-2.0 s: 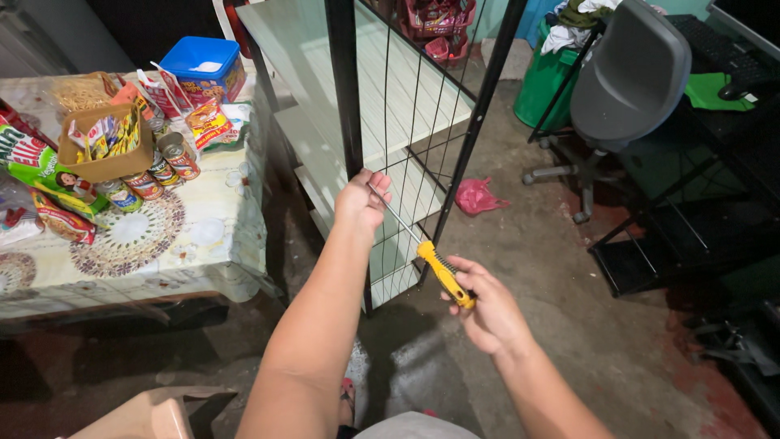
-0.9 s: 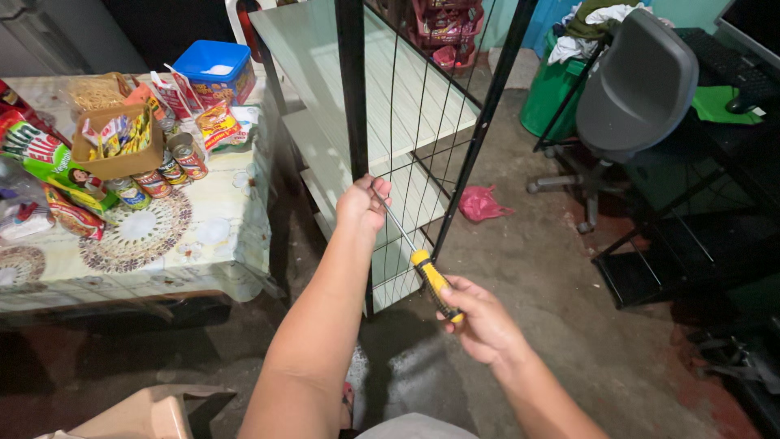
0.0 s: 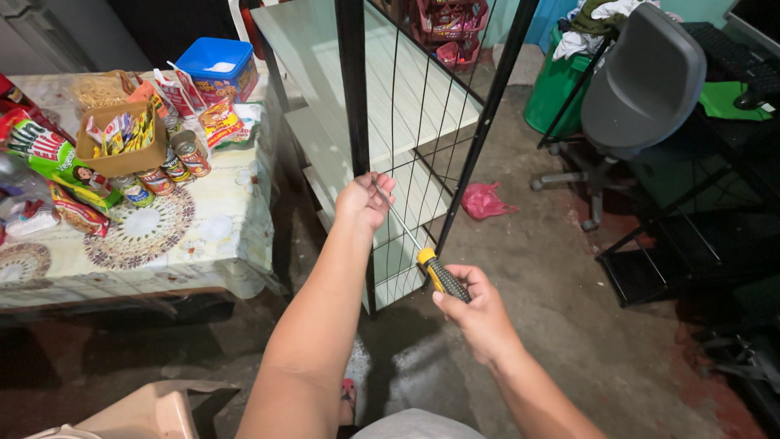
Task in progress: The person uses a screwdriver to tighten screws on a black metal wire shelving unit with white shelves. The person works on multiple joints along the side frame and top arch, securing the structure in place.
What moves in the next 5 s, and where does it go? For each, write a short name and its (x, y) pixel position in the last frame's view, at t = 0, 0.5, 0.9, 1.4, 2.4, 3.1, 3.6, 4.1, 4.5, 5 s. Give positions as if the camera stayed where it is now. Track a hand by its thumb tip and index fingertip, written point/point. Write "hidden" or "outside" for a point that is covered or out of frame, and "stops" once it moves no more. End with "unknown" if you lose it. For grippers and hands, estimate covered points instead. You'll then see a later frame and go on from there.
yellow and black screwdriver: (428, 257) (426, 259) (425, 256) (426, 258) (430, 270) (347, 264) (273, 246) (246, 237) stops
small metal screw: (373, 183) (372, 183) (372, 182) (371, 185) (344, 187) (263, 220) (227, 228) hidden hidden hidden
left hand: (368, 177)/(377, 174) (369, 178)/(377, 174) (370, 178)/(378, 176) (370, 175)/(379, 176) (351, 191)/(360, 190) (269, 222)/(272, 223) (235, 230)/(232, 231) (215, 224)/(211, 224) (206, 218)/(201, 215) (202, 212)/(203, 217)
right hand: (436, 296)/(442, 272) (432, 298)/(440, 272) (442, 287)/(445, 268) (436, 287)/(439, 274) (452, 301)/(443, 279) (366, 287)/(359, 272) (286, 262)/(284, 253) (255, 250)/(258, 243) (249, 250)/(253, 242) (248, 249)/(253, 241)

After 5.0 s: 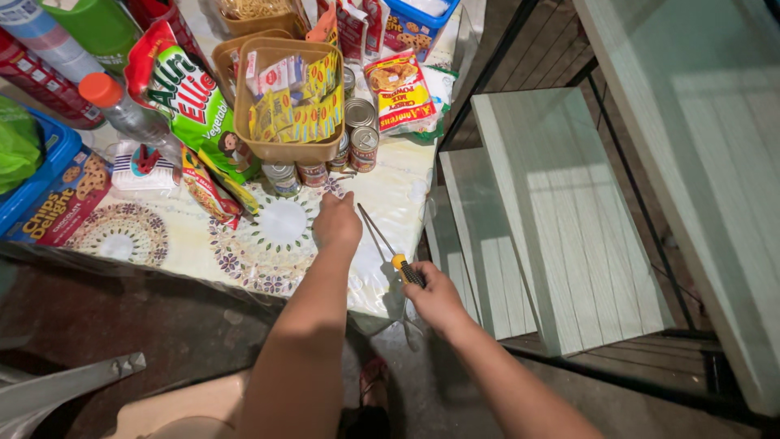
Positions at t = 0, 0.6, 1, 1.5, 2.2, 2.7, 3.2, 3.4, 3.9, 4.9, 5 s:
yellow and black screwdriver: (399, 261) (402, 261) (400, 260) (434, 302) outside outside outside outside outside outside outside
left hand: (351, 199)/(345, 201) (346, 197)/(352, 187) (349, 210)/(354, 194) (385, 243)/(382, 232) (556, 370)/(565, 355) (714, 420)/(707, 403) (744, 385)/(735, 377) (752, 374)/(744, 363) (766, 325)/(740, 291) (769, 311)/(762, 283) (770, 312)/(761, 282)
right hand: (406, 288)/(409, 272) (406, 287)/(408, 270) (407, 286)/(409, 270) (440, 335)/(441, 312) outside outside outside outside outside outside outside

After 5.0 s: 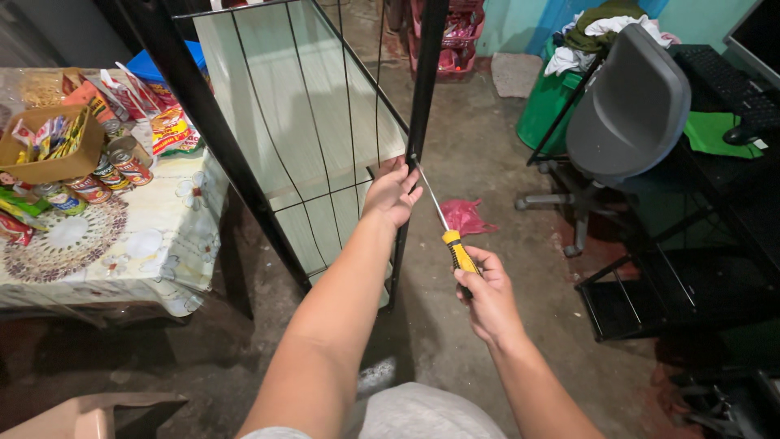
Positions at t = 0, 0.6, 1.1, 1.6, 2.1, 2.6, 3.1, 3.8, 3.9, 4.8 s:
yellow and black screwdriver: (451, 238) (450, 235) (449, 233) (448, 234) (448, 232) (453, 227) (440, 224) (441, 228) stops
left hand: (406, 167)/(399, 152) (404, 165)/(399, 153) (404, 165)/(400, 152) (402, 165)/(397, 151) (389, 152)/(404, 156) (383, 150)/(400, 158) (381, 149)/(397, 156) (430, 187)/(433, 188) (430, 188)/(434, 187) (394, 152)/(396, 153)
right hand: (458, 272)/(463, 251) (457, 270)/(463, 250) (455, 270)/(462, 249) (455, 268)/(461, 248) (453, 260)/(459, 240) (461, 249)/(460, 236) (449, 257)/(448, 228) (443, 258)/(452, 234) (446, 255)/(450, 229) (458, 257)/(456, 248)

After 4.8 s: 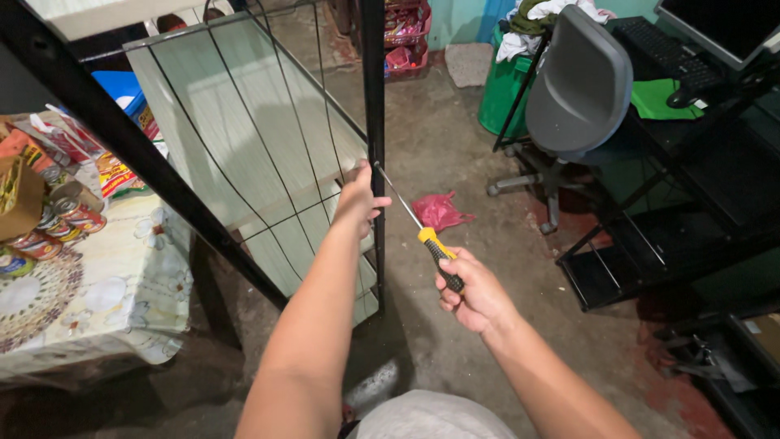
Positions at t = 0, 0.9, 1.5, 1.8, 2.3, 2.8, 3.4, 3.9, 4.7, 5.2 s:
left hand: (363, 163)/(366, 164) (358, 164)/(371, 179) (394, 188)/(399, 194) (394, 190)/(399, 193) (367, 177)/(367, 172) (357, 165)/(367, 162) (378, 172)/(367, 166) (389, 185)/(383, 178) (382, 180)/(374, 168) (383, 181)/(371, 170)
right hand: (444, 263)/(440, 253) (442, 278)/(438, 243) (435, 266)/(441, 247) (423, 270)/(437, 242) (436, 270)/(439, 250) (447, 256)/(441, 256) (434, 273)/(437, 246) (440, 264)/(429, 251) (433, 279)/(452, 245) (458, 266)/(446, 272)

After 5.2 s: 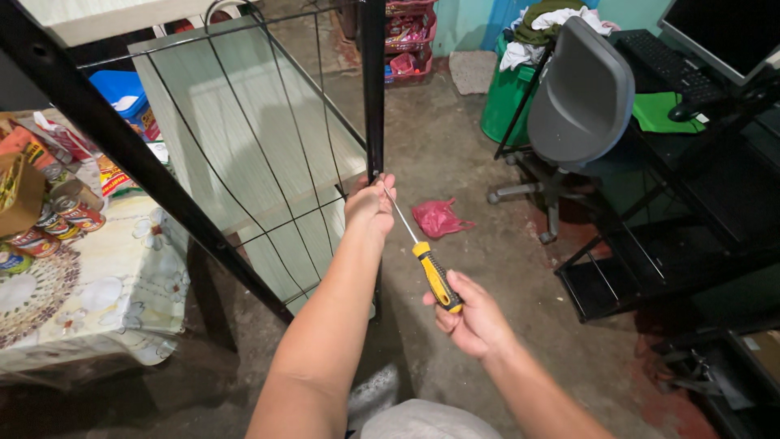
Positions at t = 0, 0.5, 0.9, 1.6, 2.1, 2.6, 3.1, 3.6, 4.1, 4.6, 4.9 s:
left hand: (380, 185)/(368, 174) (371, 173)/(375, 171) (373, 174)/(378, 172) (372, 174)/(378, 172) (369, 174)/(376, 170) (372, 178)/(382, 177) (374, 178)/(376, 172) (371, 173)/(376, 171) stops
right hand: (453, 273)/(441, 278) (436, 278)/(444, 256) (436, 283)/(427, 269) (452, 283)/(436, 282) (433, 287)/(433, 270) (442, 293)/(449, 258) (458, 280)/(433, 272) (443, 290)/(462, 264) (446, 288)/(453, 259) (440, 290)/(434, 272) (439, 298)/(458, 269)

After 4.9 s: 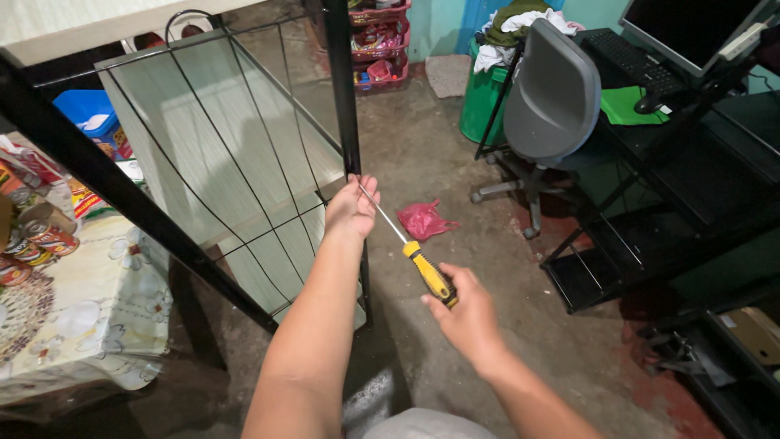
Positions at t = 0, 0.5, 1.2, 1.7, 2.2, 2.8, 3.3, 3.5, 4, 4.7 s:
right hand: (428, 297)/(446, 268) (422, 291)/(425, 272) (425, 295)/(425, 280) (413, 302)/(426, 274) (420, 297)/(431, 271) (424, 294)/(429, 268) (420, 292)/(427, 268) (429, 288)/(428, 271) (430, 296)/(438, 267) (425, 304)/(428, 280)

